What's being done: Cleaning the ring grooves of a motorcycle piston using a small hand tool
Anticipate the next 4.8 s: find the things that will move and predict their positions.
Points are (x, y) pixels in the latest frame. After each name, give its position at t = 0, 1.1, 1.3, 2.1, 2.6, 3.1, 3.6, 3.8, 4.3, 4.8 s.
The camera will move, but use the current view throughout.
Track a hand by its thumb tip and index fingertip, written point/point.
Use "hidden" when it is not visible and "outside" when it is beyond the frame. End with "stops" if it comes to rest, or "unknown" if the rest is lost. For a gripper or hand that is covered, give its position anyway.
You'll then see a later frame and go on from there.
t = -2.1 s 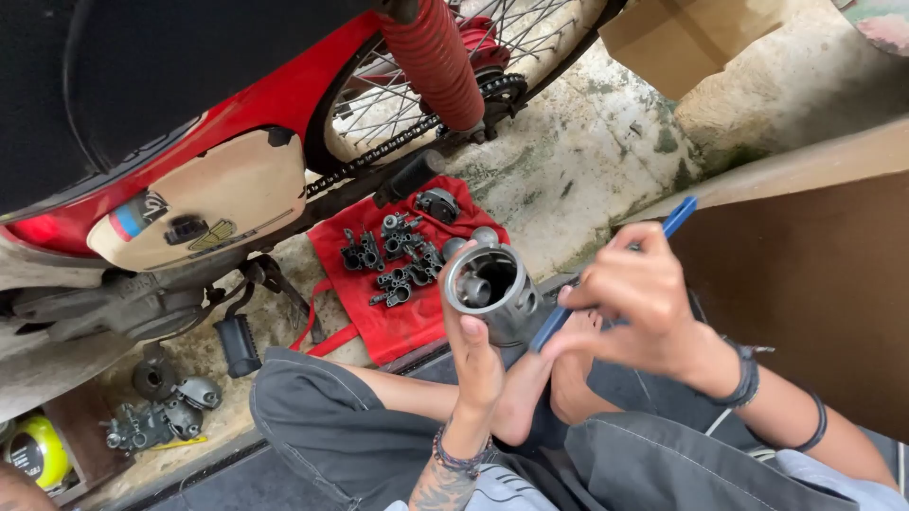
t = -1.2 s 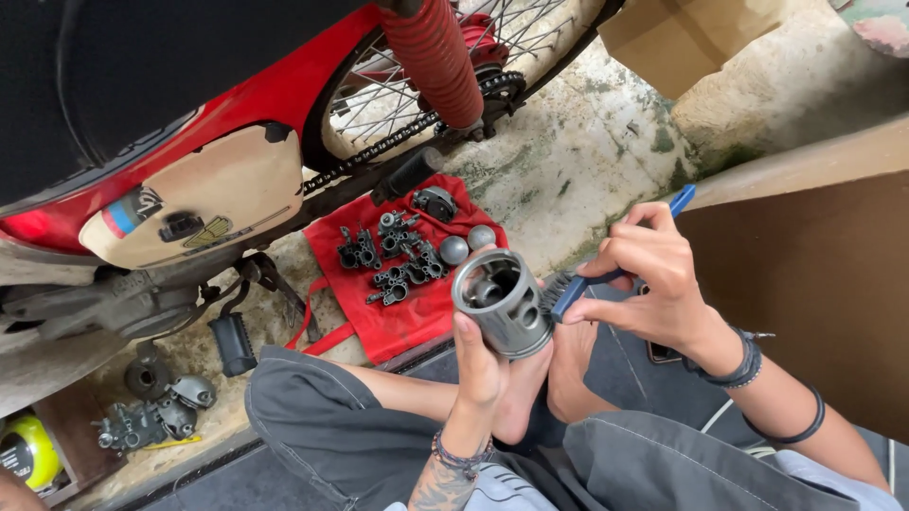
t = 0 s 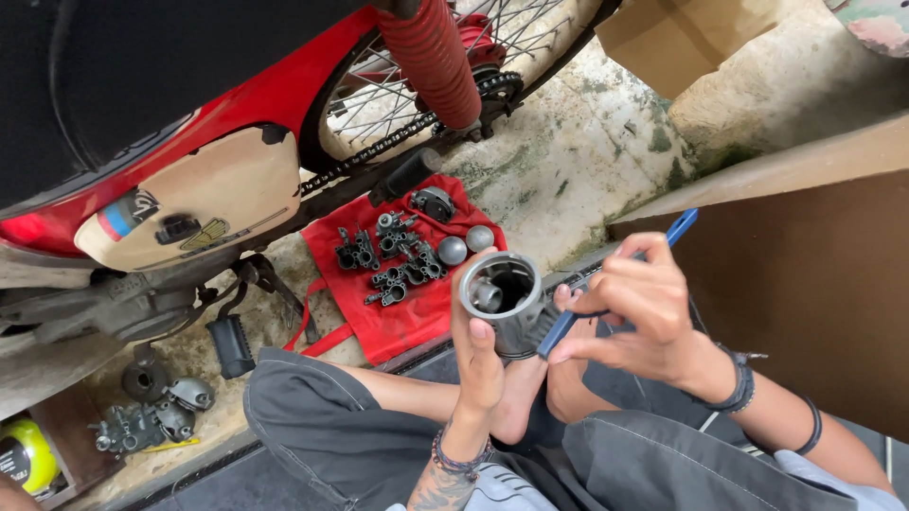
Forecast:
silver metal piston: (506, 301) (485, 298) (489, 292) (488, 271) (498, 287) (490, 292) (492, 300) (474, 296) stops
blue-handled wire brush: (615, 285) (618, 261) (605, 287) (554, 306) (608, 277) (594, 286) (579, 289) (572, 306) (573, 307) (574, 317)
left hand: (461, 322)/(480, 258) (454, 311)/(460, 250) (454, 313)/(444, 251) (455, 267)/(492, 258) (454, 277)/(500, 258) (484, 302)/(471, 248) (506, 326)/(468, 261) (485, 320)/(443, 265) (496, 316)/(447, 270) (495, 312)/(444, 270)
right hand: (543, 357)/(572, 311) (549, 329)/(579, 289) (529, 368)/(557, 319) (530, 303)/(518, 287) (589, 273)/(583, 254) (569, 282)/(558, 266) (562, 282)/(550, 261) (560, 300)/(532, 268) (564, 298)/(534, 269) (572, 309)/(542, 284)

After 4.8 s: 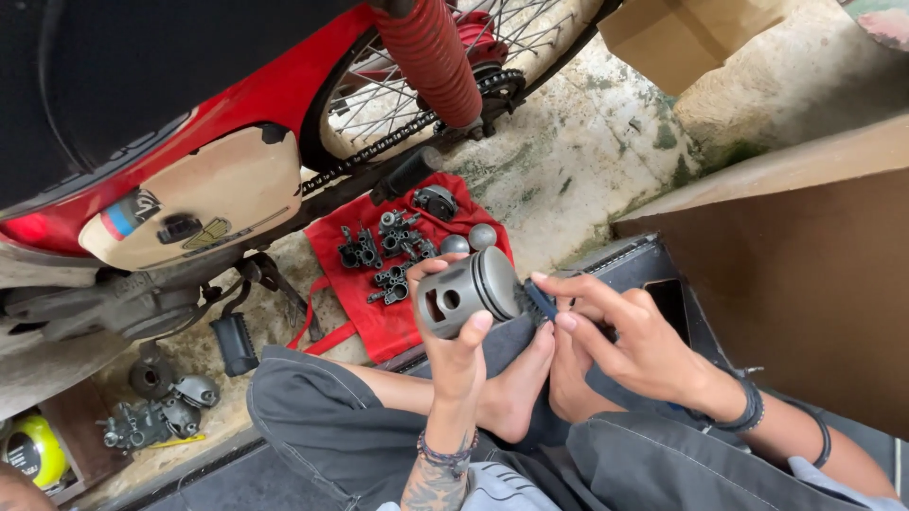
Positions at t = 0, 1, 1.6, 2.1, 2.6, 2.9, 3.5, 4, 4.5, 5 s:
silver metal piston: (469, 292) (504, 296) (475, 291) (473, 293) (501, 302) (498, 301) (498, 309) (490, 303) (477, 299) (477, 292)
blue-handled wire brush: (574, 318) (599, 295) (588, 318) (585, 316) (615, 291) (614, 272) (602, 280) (595, 274) (605, 274) (601, 319)
left hand: (493, 314)/(443, 270) (547, 329)/(484, 274) (513, 320)/(449, 270) (502, 324)/(442, 276) (516, 335)/(482, 271) (517, 334)/(476, 275) (526, 337)/(479, 283) (499, 332)/(473, 277) (479, 326)/(453, 269) (487, 316)/(456, 267)
right hand: (572, 311)/(541, 285) (595, 288)/(568, 252) (576, 309)/(550, 273) (572, 307)/(542, 278) (567, 305)/(572, 294) (570, 276)/(576, 266) (565, 281)/(570, 274) (564, 273)/(569, 268) (574, 275)/(580, 268) (554, 327)/(557, 316)

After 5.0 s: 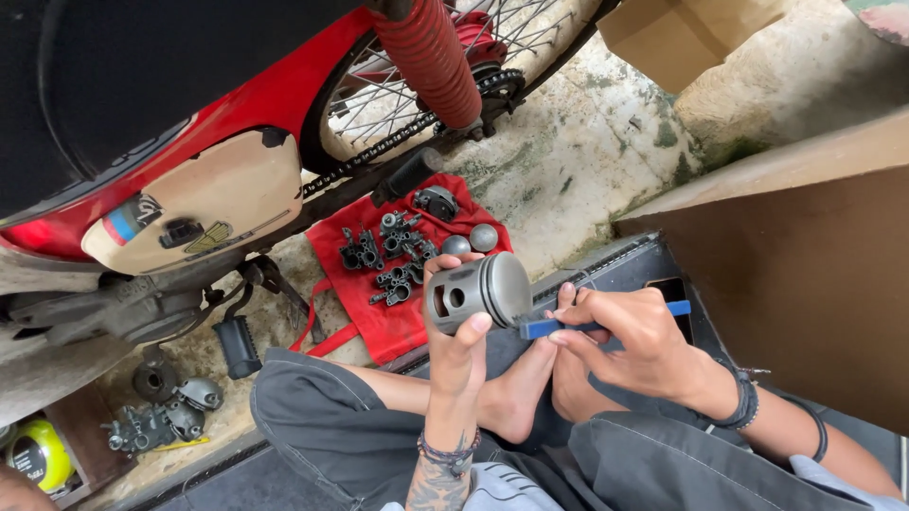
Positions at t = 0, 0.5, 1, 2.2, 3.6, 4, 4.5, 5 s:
silver metal piston: (479, 294) (486, 299) (504, 313) (549, 300) (524, 323) (526, 332) (531, 317) (533, 320)
blue-handled wire brush: (604, 319) (597, 312) (605, 301) (615, 291) (630, 263) (637, 289) (622, 266) (632, 266)
left hand: (489, 317)/(457, 269) (474, 318)/(467, 268) (506, 338)/(485, 282) (528, 290)/(539, 276) (520, 367)/(531, 280) (525, 390)/(542, 282) (528, 338)/(530, 273) (532, 344)/(525, 281)
right hand: (556, 328)/(559, 317) (556, 322)/(557, 309) (565, 303)/(564, 298) (581, 293)/(583, 285) (575, 352)/(591, 300) (586, 386)/(597, 324) (570, 354)/(584, 303) (572, 351)/(592, 301)

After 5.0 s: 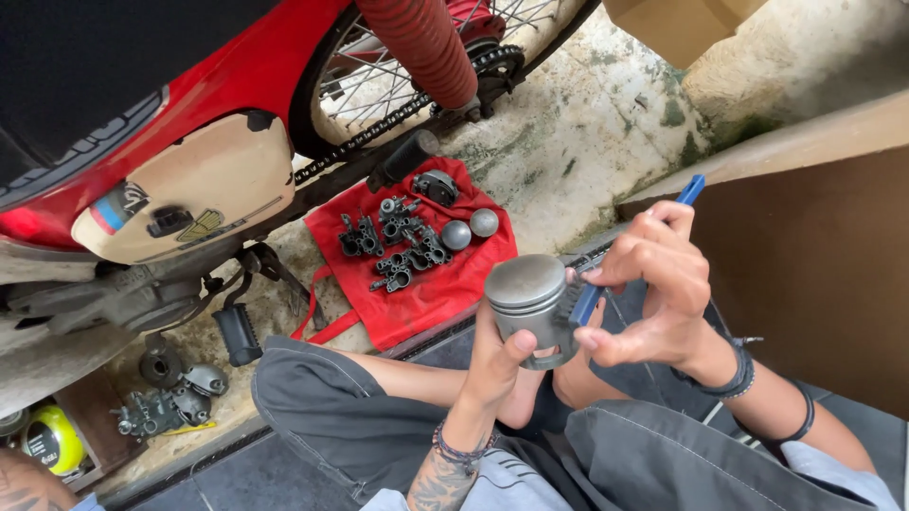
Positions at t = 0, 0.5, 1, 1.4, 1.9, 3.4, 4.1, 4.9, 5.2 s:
silver metal piston: (533, 308) (513, 294) (494, 282) (482, 274) (493, 277) (501, 284) (500, 288) (498, 280) (523, 285)
blue-handled wire brush: (635, 253) (617, 268) (603, 267) (582, 257) (587, 249) (604, 250) (612, 232) (610, 252) (627, 234)
left hand: (531, 333)/(525, 268) (507, 317)/(505, 259) (491, 304)/(504, 252) (476, 279)/(488, 242) (494, 284)/(497, 244) (499, 295)/(494, 247) (500, 296)/(493, 254) (459, 292)/(477, 247) (498, 297)/(493, 245)
right hand: (571, 341)/(593, 288) (558, 356)/(575, 305) (548, 349)/(566, 303) (536, 331)/(550, 286) (540, 321)/(554, 278) (533, 332)/(558, 294) (541, 311)/(565, 276) (536, 334)/(565, 294) (560, 319)/(586, 279)

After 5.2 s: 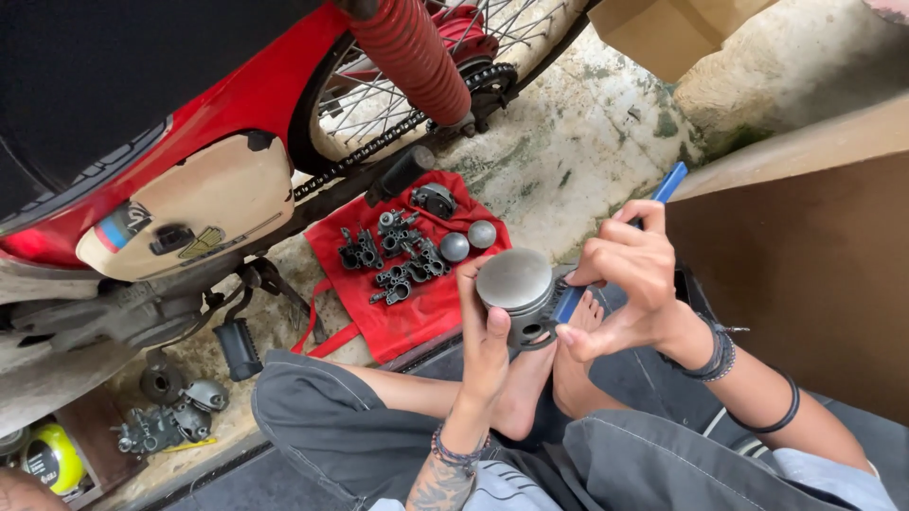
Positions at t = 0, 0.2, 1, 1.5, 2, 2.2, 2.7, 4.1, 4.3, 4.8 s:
silver metal piston: (518, 297) (497, 291) (504, 297) (490, 296) (487, 298) (486, 294) (492, 297) (511, 309) (506, 303) (511, 299)
blue-handled wire brush: (618, 246) (596, 267) (604, 264) (602, 263) (615, 255) (616, 263) (614, 264) (629, 228) (610, 263) (608, 260)
left hand: (493, 310)/(489, 258) (468, 305)/(464, 250) (488, 310)/(478, 248) (476, 309)/(470, 254) (470, 331)/(462, 253) (465, 321)/(458, 250) (461, 321)/(464, 251) (499, 335)/(491, 255) (466, 334)/(496, 252) (521, 322)/(499, 261)
right hand: (554, 330)/(579, 291) (539, 346)/(558, 309) (546, 344)/(564, 303) (543, 346)/(563, 306) (541, 339)/(571, 298) (534, 351)/(561, 314) (534, 331)/(560, 322) (548, 306)/(578, 267) (532, 354)/(555, 306) (532, 344)/(563, 307)

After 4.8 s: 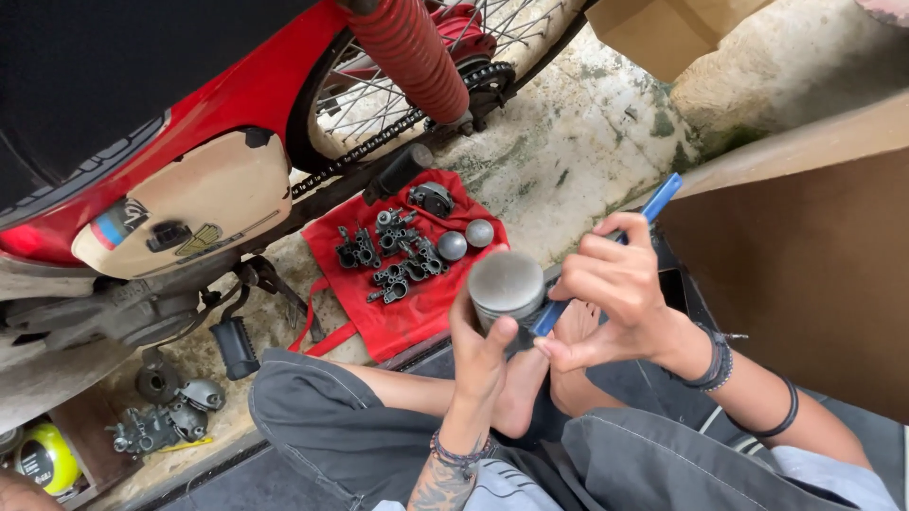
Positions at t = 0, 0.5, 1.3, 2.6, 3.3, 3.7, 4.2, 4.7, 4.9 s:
silver metal piston: (508, 297) (515, 307) (506, 302) (506, 299) (490, 291) (486, 296) (504, 306) stops
blue-handled wire brush: (605, 257) (613, 255) (596, 260) (604, 261) (595, 272) (595, 273) (612, 244) (611, 264) (623, 244)
left hand: (519, 319)/(497, 259) (483, 319)/(498, 256) (493, 314)/(485, 252) (506, 326)/(487, 250) (500, 325)/(463, 251) (471, 336)/(460, 255) (463, 330)/(487, 252) (490, 326)/(477, 251) (484, 327)/(476, 251)
right hand: (530, 341)/(561, 304) (543, 335)/(564, 293) (543, 338)/(558, 295) (541, 344)/(565, 307) (529, 350)/(554, 316) (531, 356)/(555, 318) (537, 329)/(566, 288) (526, 356)/(558, 315) (540, 327)/(574, 290)

